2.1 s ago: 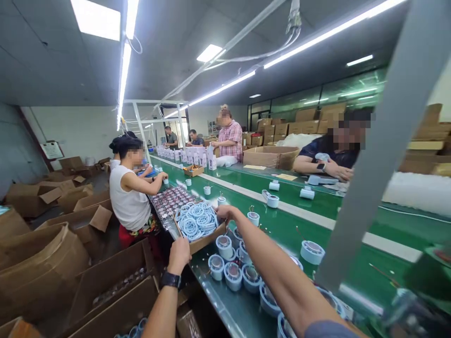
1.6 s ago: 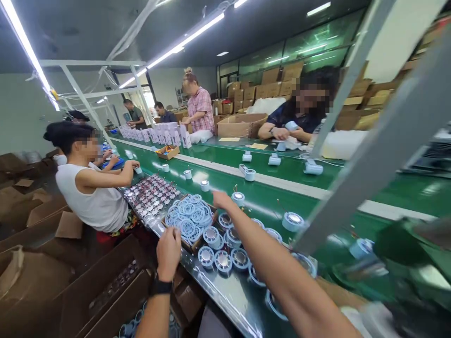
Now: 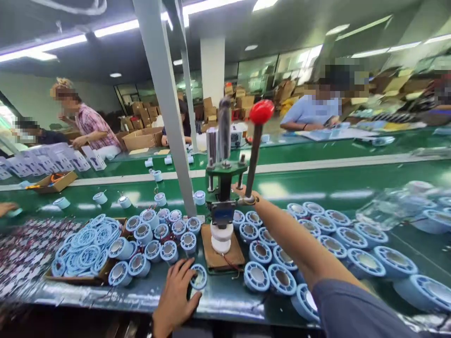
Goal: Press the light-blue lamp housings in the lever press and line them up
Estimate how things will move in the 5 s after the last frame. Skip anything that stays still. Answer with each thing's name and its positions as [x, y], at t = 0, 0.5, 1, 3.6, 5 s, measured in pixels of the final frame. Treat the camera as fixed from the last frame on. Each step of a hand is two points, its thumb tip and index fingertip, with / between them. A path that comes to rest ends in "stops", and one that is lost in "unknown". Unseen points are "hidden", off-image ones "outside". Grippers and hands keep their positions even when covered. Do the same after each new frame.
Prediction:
press lever with red knob: [261, 112] [261, 112] [261, 112] [307, 128] [250, 101]
light-blue lamp housing: hidden [264, 259] [219, 293] [218, 238] [397, 291]
light-blue slotted ring: [198, 276] [196, 279] [187, 280] hidden [404, 286]
left hand: [194, 290]/[197, 276] [200, 293]/[196, 269] [192, 290]/[188, 267] [213, 258]/[213, 232] unknown

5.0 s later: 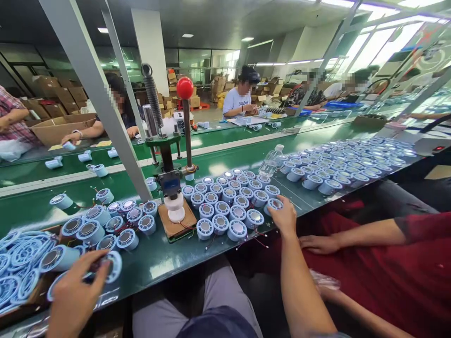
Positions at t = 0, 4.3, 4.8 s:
light-blue lamp housing: [273, 207] [317, 210] [283, 193]
light-blue slotted ring: [276, 204] [319, 203] [282, 189]
right hand: [270, 209]/[275, 199] [322, 208]/[314, 204] [275, 194]/[283, 188]

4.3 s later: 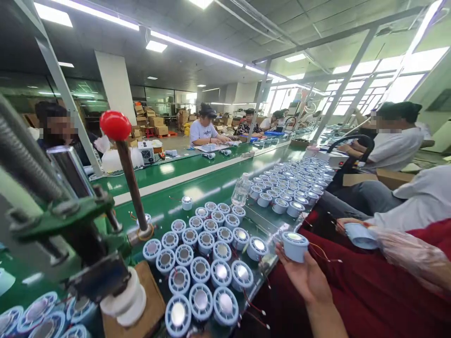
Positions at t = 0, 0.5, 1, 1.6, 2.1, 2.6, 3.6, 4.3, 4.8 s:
light-blue lamp housing: [295, 247] [258, 228] [252, 232] [252, 232] [252, 232] [252, 232] [252, 232] hidden hidden
light-blue slotted ring: [295, 239] [257, 223] [251, 229] [251, 229] [251, 229] [251, 229] [251, 229] hidden hidden
light-blue lamp housing: [187, 203] [187, 203] [187, 203] [193, 201] [194, 209] [196, 224] outside outside outside
right hand: [300, 247]/[290, 239] [252, 231]/[257, 220] [272, 246]/[267, 225] [183, 201]/[185, 195] unknown

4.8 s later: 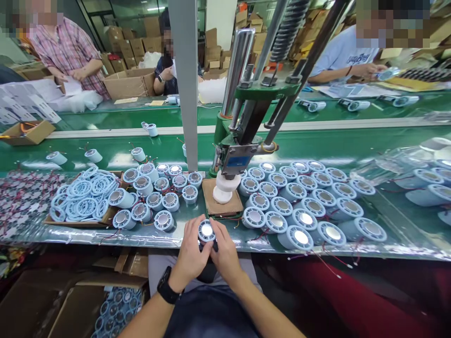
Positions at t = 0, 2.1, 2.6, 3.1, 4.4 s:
light-blue slotted ring: [206, 230] [207, 217] [181, 214] stops
light-blue lamp housing: [206, 236] [206, 221] [181, 218] stops
left hand: [207, 240]/[205, 217] [207, 225]/[208, 203] [180, 223]/[179, 204] [76, 214]/[74, 204] [208, 241]/[204, 214]
right hand: [211, 241]/[207, 220] [297, 35]/[279, 47] unknown

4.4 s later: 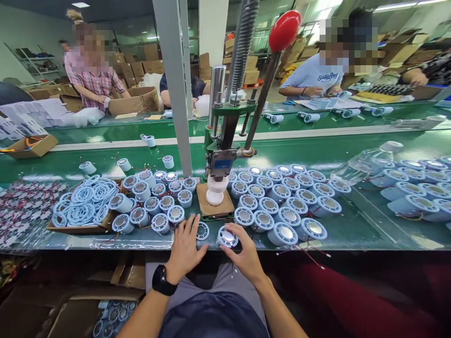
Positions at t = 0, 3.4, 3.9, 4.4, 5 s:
light-blue lamp housing: [228, 238] [191, 218] stops
light-blue slotted ring: [202, 231] [191, 215] stops
light-blue lamp housing: hidden hidden [243, 226] [217, 236] [214, 234]
light-blue slotted ring: hidden hidden [97, 218] [215, 233] [216, 230]
left hand: [203, 241]/[199, 215] [113, 216]/[118, 204] [115, 216]/[112, 219] [216, 243]/[214, 214] [220, 238]/[212, 210]

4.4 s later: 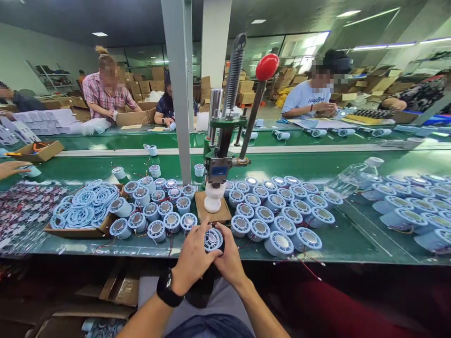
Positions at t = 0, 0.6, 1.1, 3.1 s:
press lever with red knob: [267, 67] [267, 67] hidden [263, 77]
light-blue lamp housing: [214, 245] [211, 243] [210, 248] [212, 201]
left hand: [212, 250]/[212, 220] [217, 246]/[210, 217] [218, 247]/[208, 223] [198, 212]/[198, 195]
right hand: [215, 250]/[217, 226] [216, 249]/[220, 220] [219, 246]/[227, 219] [258, 103]/[269, 68]

